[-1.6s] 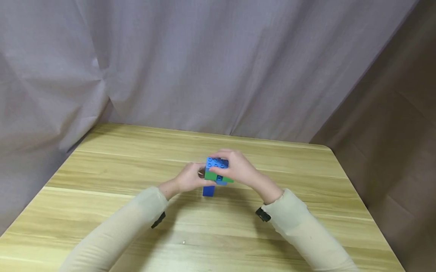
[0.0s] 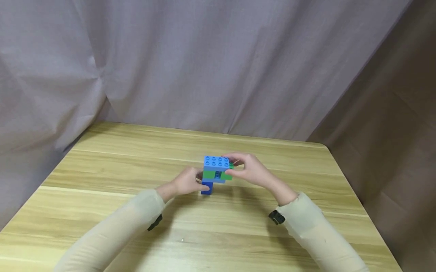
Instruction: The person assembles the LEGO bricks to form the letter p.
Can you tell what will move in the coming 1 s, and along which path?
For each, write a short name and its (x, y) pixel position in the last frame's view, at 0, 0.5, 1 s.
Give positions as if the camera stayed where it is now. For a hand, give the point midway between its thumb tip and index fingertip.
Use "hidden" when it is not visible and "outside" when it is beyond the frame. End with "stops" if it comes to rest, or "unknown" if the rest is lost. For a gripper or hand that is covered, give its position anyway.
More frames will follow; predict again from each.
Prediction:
LEGO stack with dark blue stem: (208, 181) (210, 180) (219, 171)
green square LEGO brick: (227, 174) (229, 172) (237, 156)
light blue 2x4 LEGO brick: (217, 163) (218, 160) (227, 143)
left hand: (217, 182) (216, 185) (224, 174)
right hand: (230, 164) (232, 160) (244, 143)

